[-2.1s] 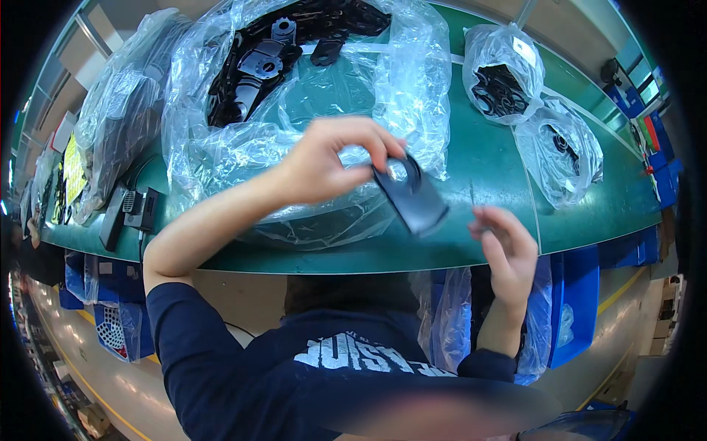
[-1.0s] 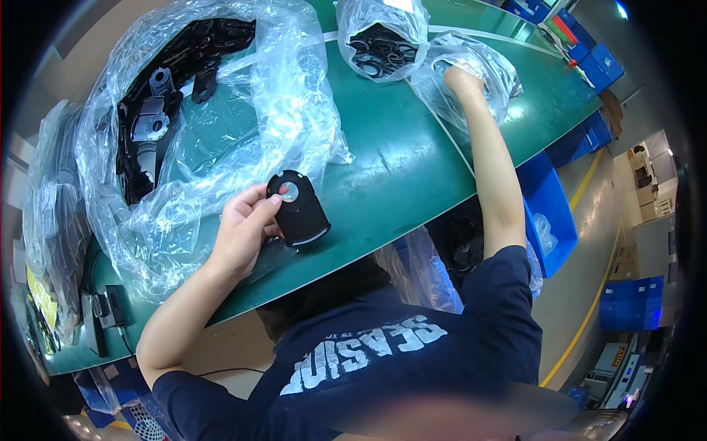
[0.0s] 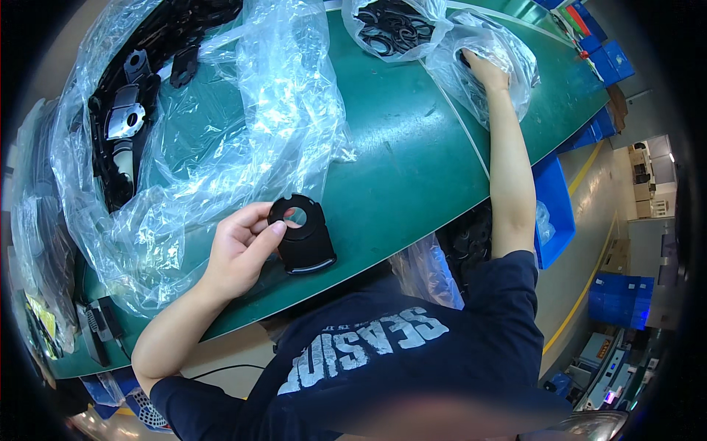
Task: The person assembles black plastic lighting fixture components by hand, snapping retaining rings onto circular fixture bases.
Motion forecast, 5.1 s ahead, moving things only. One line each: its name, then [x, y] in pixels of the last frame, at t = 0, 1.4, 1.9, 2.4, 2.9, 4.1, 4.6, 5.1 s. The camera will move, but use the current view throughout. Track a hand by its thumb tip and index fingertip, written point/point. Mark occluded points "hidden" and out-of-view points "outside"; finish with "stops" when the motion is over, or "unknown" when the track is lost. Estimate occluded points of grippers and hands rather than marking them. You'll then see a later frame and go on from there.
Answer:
black plastic fixture base: [303, 234] [305, 244] [311, 227] [307, 228] [307, 213] [297, 222] stops
black plastic washer ring: hidden hidden hidden hidden [357, 144] [288, 205] stops
left hand: [278, 226]/[290, 210] [284, 239]/[295, 223] [292, 215]/[303, 203] [291, 217]/[303, 205] [283, 202]/[295, 187] [278, 213]/[291, 201] [283, 213]/[295, 201] [284, 212]/[296, 200]
right hand: [460, 45]/[477, 35] [447, 56]/[448, 44] [450, 51]/[459, 42] [463, 54]/[471, 50] [378, 133]/[369, 132] [340, 86]/[336, 81] [378, 52]/[382, 47] [392, 33]/[393, 24]

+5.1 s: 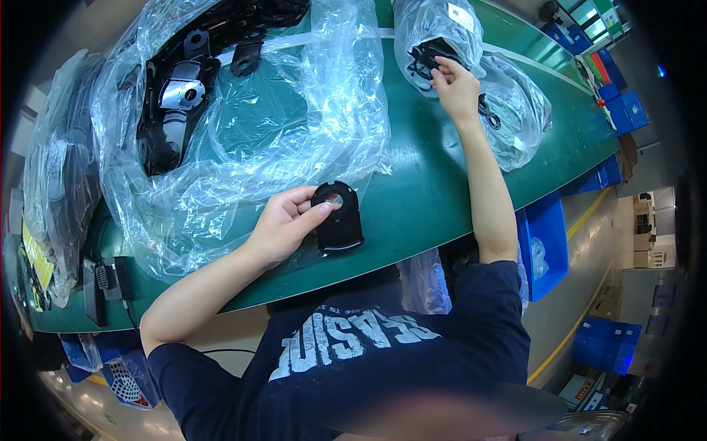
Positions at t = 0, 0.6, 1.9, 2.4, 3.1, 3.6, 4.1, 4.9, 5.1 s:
black plastic fixture base: [337, 217] [337, 212] [354, 227] [351, 227] [353, 244] [352, 244] [346, 231] stops
black plastic washer ring: [334, 202] [332, 193] [351, 211] [349, 210] hidden hidden [346, 216] stops
black C-shaped retaining ring: hidden [416, 153] [350, 212] [349, 211] [352, 224] [353, 224] [347, 217] stops
left hand: [327, 206]/[337, 199] [322, 195]/[335, 192] [338, 221]/[353, 202] [337, 224]/[353, 203] [344, 232]/[356, 224] [341, 231]/[354, 224] [340, 236]/[347, 215] [340, 237]/[342, 214] [340, 239]/[341, 212]
right hand: [433, 70]/[435, 61] [424, 139]/[419, 138] [364, 231]/[360, 185] [359, 227]/[357, 187] [351, 219]/[347, 208] [350, 222]/[345, 207] [353, 231]/[355, 198] [357, 233]/[361, 223] [357, 232]/[360, 223]

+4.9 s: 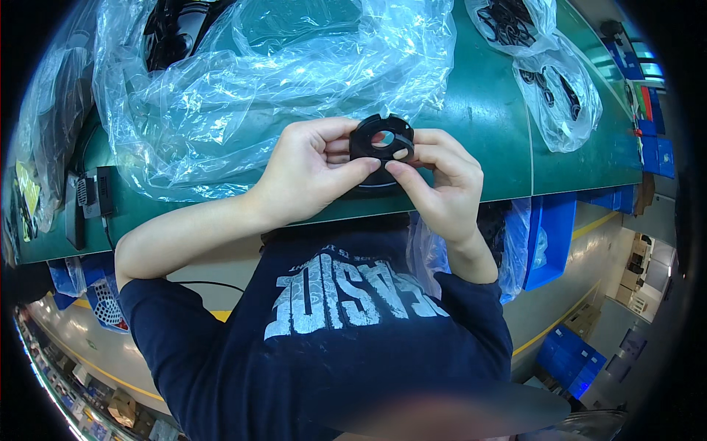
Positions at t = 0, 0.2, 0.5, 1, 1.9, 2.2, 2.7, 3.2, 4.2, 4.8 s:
black plastic fixture base: [380, 153] [382, 154] [383, 154] [389, 149] [380, 174] [370, 177] [394, 160] [368, 118] [362, 125] [357, 136]
black plastic washer ring: [382, 139] [385, 140] [385, 140] [391, 129] hidden hidden [389, 142] [376, 131] [348, 112] hidden
black C-shaped retaining ring: [384, 140] [387, 141] [385, 140] [391, 128] [378, 145] [371, 150] [389, 136] [375, 98] [347, 106] [351, 119]
left hand: [376, 163]/[381, 138] [374, 166]/[380, 134] [376, 166]/[382, 137] [373, 145]/[388, 129] [377, 148]/[388, 132] [371, 145]/[380, 139] [384, 150]/[400, 116] [369, 115]/[378, 76] [338, 120]/[345, 90] [333, 121]/[345, 109]
right hand: [395, 163]/[403, 153] [394, 163]/[402, 152] [399, 160]/[429, 116] [411, 146]/[417, 108] [399, 155]/[402, 140] [391, 155]/[389, 145] [410, 130]/[408, 122] [388, 83]/[387, 70] [377, 96]/[378, 84] [364, 120]/[361, 108]

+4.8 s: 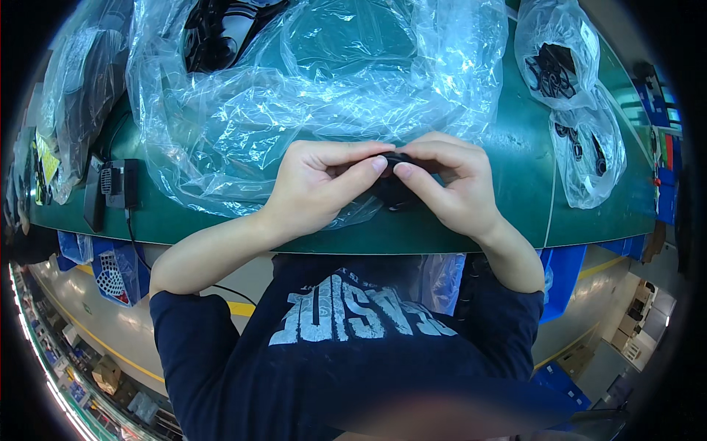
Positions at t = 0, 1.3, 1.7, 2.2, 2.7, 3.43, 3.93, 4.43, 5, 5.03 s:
black plastic fixture base: [394, 182] [396, 190] [398, 193] [407, 176] [405, 191] [402, 181] [403, 167] [403, 182] [442, 268] [453, 259]
black plastic washer ring: hidden hidden [385, 176] [398, 158] [400, 171] [398, 161] [397, 147] [395, 166] [441, 261] [453, 253]
black C-shaped retaining ring: [391, 164] [383, 167] [385, 171] [398, 156] [400, 168] [398, 159] [397, 146] [395, 165] [441, 261] [453, 253]
left hand: [375, 165]/[387, 152] [375, 155]/[381, 151] [380, 156]/[389, 153] [382, 165]/[396, 152] [384, 177]/[399, 161] [384, 173]/[396, 143] [382, 164]/[393, 131] [373, 156]/[389, 151] [369, 182]/[381, 189] [367, 180]/[380, 187]
right hand: [404, 167]/[403, 154] [394, 158]/[392, 156] [398, 157]/[388, 162] [415, 137]/[403, 133] [413, 147]/[402, 134] [408, 147]/[410, 115] [407, 149]/[405, 124] [416, 183]/[400, 153] [448, 273]/[447, 259] [459, 267]/[459, 257]

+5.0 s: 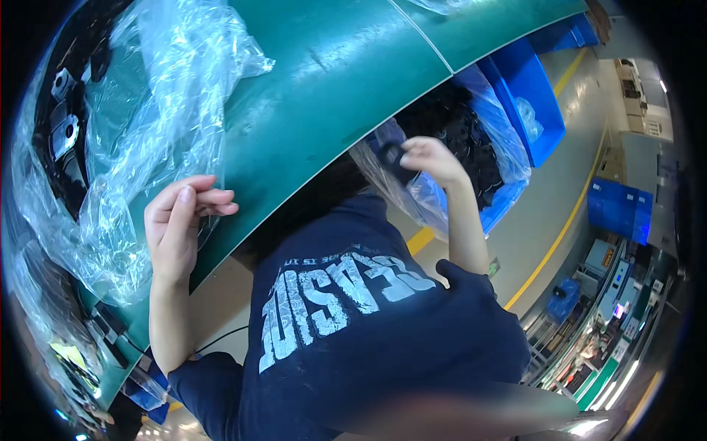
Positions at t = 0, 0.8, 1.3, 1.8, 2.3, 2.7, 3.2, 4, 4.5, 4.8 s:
black plastic fixture base: [65, 133] [65, 133] [65, 133] [71, 127] [71, 129] [137, 145] [187, 156] [195, 163] [198, 175] [200, 169]
black plastic washer ring: hidden hidden hidden hidden hidden hidden outside [190, 139] [191, 156] [192, 152]
left hand: [189, 187]/[215, 178] [195, 186]/[208, 166] [76, 132]/[62, 126] [89, 117]/[67, 114] [61, 123]/[55, 114] [120, 131]/[125, 116] [168, 153]/[177, 127] [175, 162]/[194, 126] [183, 172]/[195, 136] [174, 163]/[198, 138]
right hand: [408, 164]/[401, 154] [408, 135]/[400, 128] [346, 119]/[332, 111] [342, 116]/[332, 110] [342, 120]/[332, 114] [337, 77]/[326, 68] outside [227, 158]/[201, 139] [208, 129]/[195, 108] outside

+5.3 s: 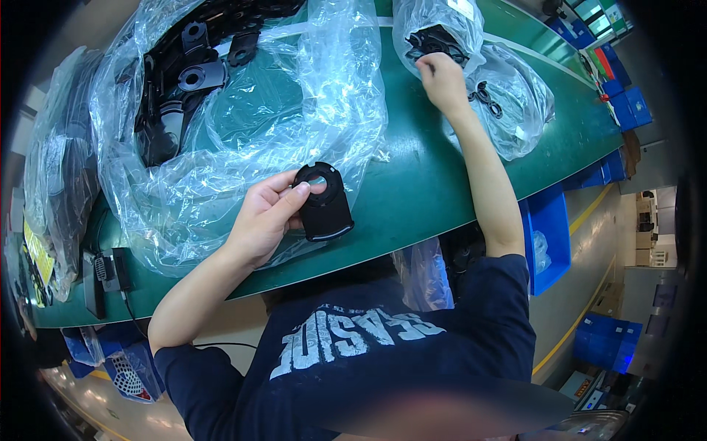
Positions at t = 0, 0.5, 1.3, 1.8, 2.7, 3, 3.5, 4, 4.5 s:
black plastic fixture base: [323, 202] [325, 207] [331, 210] [338, 207] [334, 218] [337, 228] [333, 226] [343, 223] [334, 206]
black plastic washer ring: [317, 184] [320, 189] [326, 192] [335, 190] [334, 202] [337, 203] [341, 206] [345, 208] [332, 192]
black C-shaped retaining ring: hidden [421, 127] [407, 164] [371, 196] [334, 202] [340, 207] [338, 205] [344, 205] [334, 192]
left hand: [305, 184]/[321, 177] [309, 187]/[326, 183] [312, 190]/[330, 187] [317, 192]/[338, 181] [326, 206]/[342, 191] [334, 220]/[345, 203] [324, 207]/[334, 197] [331, 213]/[342, 200] [328, 214]/[335, 193]
right hand: [419, 64]/[421, 62] [434, 125]/[435, 108] [405, 174]/[413, 138] [376, 215]/[380, 148] [346, 217]/[339, 176] [344, 201]/[335, 186] [339, 198]/[332, 188] [341, 192]/[335, 179] [343, 211]/[349, 176]

